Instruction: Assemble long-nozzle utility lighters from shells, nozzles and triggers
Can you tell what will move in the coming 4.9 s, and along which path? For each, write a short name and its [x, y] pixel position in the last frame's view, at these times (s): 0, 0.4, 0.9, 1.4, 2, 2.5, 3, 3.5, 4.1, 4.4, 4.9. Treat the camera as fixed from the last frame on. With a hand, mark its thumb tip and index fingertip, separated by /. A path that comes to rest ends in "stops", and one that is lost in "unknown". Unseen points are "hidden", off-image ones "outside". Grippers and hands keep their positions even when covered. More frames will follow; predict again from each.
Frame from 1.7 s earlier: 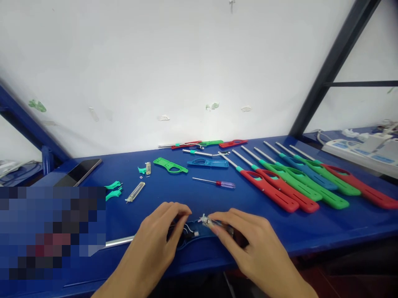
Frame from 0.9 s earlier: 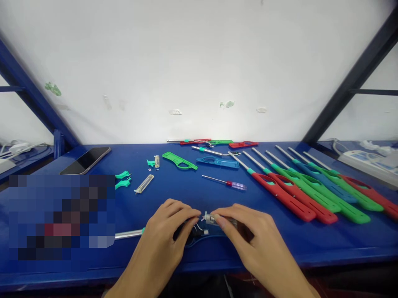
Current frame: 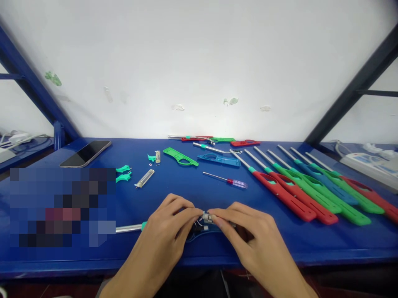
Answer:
open blue lighter shell with metal nozzle: [197, 232] [196, 231] [181, 231] [182, 230] [189, 232] [190, 233] [189, 231] stops
clear lighter fuel tank: [216, 219] [221, 211] [215, 199] stops
teal plastic trigger: [124, 178] [124, 178] [124, 178] [128, 178] [175, 225] [187, 227] [184, 224] [189, 226] [189, 222] [188, 222] [192, 224]
left hand: [196, 213]/[207, 217] [196, 213]/[207, 215] [159, 183]/[168, 178] [128, 176]/[136, 177] [180, 224]/[188, 215] [164, 226]/[194, 217] [160, 224]/[188, 217] [169, 221]/[189, 219] [168, 215]/[187, 215] [172, 216]/[186, 216] [170, 215]/[192, 216]
right hand: [217, 218]/[204, 215] [223, 209]/[216, 211] [229, 199]/[224, 194] [201, 229]/[201, 227] [205, 224]/[202, 229] [206, 223]/[202, 227] [207, 221]/[200, 225] [208, 222]/[200, 224] [205, 229]/[196, 222] [204, 228]/[195, 220] [206, 226]/[199, 224]

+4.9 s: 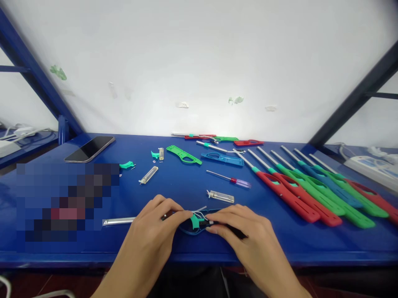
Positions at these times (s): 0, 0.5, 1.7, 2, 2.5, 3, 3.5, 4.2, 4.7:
teal plastic trigger: [196, 221] [195, 220] [197, 214] [195, 216] [197, 216] [194, 213] [192, 212] stops
left hand: [175, 212]/[196, 213] [177, 209]/[192, 213] [179, 203]/[192, 209] [176, 203]/[193, 209] [194, 218]/[198, 211] [191, 215]/[195, 211] stops
right hand: [209, 223]/[203, 222] [210, 225]/[203, 221] [209, 226]/[202, 209] [209, 226]/[197, 217] [212, 220]/[204, 218] [207, 220]/[202, 218] [206, 221]/[196, 218] [205, 212]/[200, 219] [204, 210]/[200, 217]

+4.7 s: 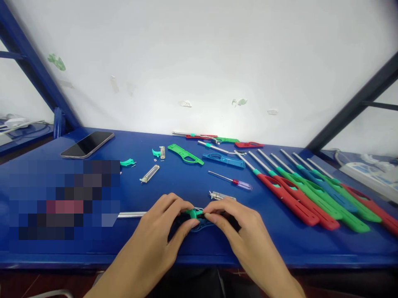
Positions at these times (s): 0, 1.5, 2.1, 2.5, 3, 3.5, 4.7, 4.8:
right hand: [207, 212]/[203, 219] [213, 214]/[211, 222] [215, 215]/[214, 225] [214, 215]/[212, 226] [210, 216]/[210, 226] [212, 220]/[210, 233] [211, 218]/[209, 224] [213, 216]/[208, 223]

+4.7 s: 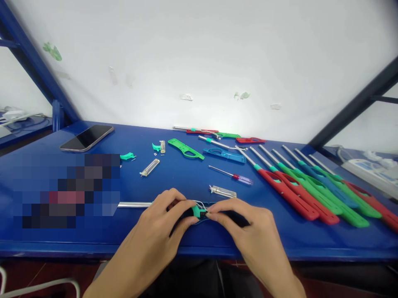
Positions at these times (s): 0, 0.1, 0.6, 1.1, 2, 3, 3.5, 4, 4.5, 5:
open blue lighter shell with metal nozzle: [200, 220] [201, 220] [198, 221] [198, 221] [196, 221] [188, 215] stops
left hand: [191, 212]/[199, 207] [192, 211]/[200, 207] [187, 211]/[199, 216] [190, 209]/[199, 205] [190, 206]/[197, 206] [170, 208]/[175, 203] [176, 207]/[183, 198] [178, 207]/[188, 209] stops
right hand: [211, 210]/[208, 216] [213, 208]/[207, 215] [220, 225]/[209, 221] [215, 226]/[207, 225] [211, 225]/[201, 213] [212, 225]/[201, 217] [211, 226]/[202, 218] [204, 230]/[196, 207] [205, 229]/[196, 210] [205, 229]/[197, 211]

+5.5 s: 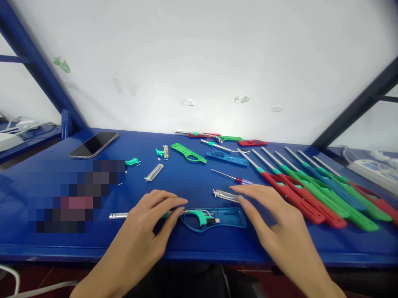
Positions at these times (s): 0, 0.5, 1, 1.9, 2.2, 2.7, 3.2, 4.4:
clear lighter fuel tank: [227, 196] [230, 194] [232, 195] [235, 191] [237, 194] [237, 192] [236, 191] [232, 193]
left hand: [180, 207]/[187, 203] [121, 172]/[131, 171] [122, 168]/[129, 169] [167, 158]/[164, 151] [163, 157]/[161, 149] [133, 166]/[129, 160] [148, 150]/[145, 142] [166, 155]/[165, 148]
right hand: [244, 199]/[233, 191] [237, 201]/[233, 192] [236, 200]/[230, 185] [241, 198]/[225, 182] [241, 199]/[227, 182] [239, 199]/[228, 181] [238, 200]/[228, 183] [237, 200]/[228, 187]

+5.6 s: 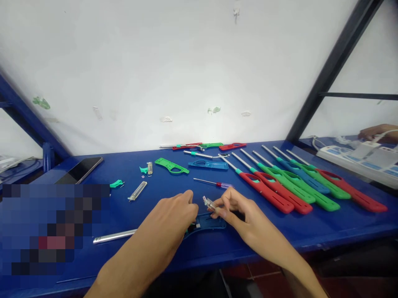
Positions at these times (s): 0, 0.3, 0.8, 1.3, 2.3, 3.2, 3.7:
open blue lighter shell with metal nozzle: [195, 227] [202, 227] [197, 226] [205, 222] [197, 219] [184, 219] [189, 225]
left hand: [178, 221]/[194, 227] [177, 226]/[200, 220] [177, 214]/[187, 222] [184, 218]/[202, 218] [178, 207]/[187, 213] [188, 203]/[189, 204] [188, 207]/[193, 215]
right hand: [218, 206]/[232, 215] [216, 205]/[232, 215] [216, 206]/[231, 216] [216, 207]/[231, 216] [217, 207]/[231, 217] [215, 211]/[226, 225] [213, 211]/[218, 221]

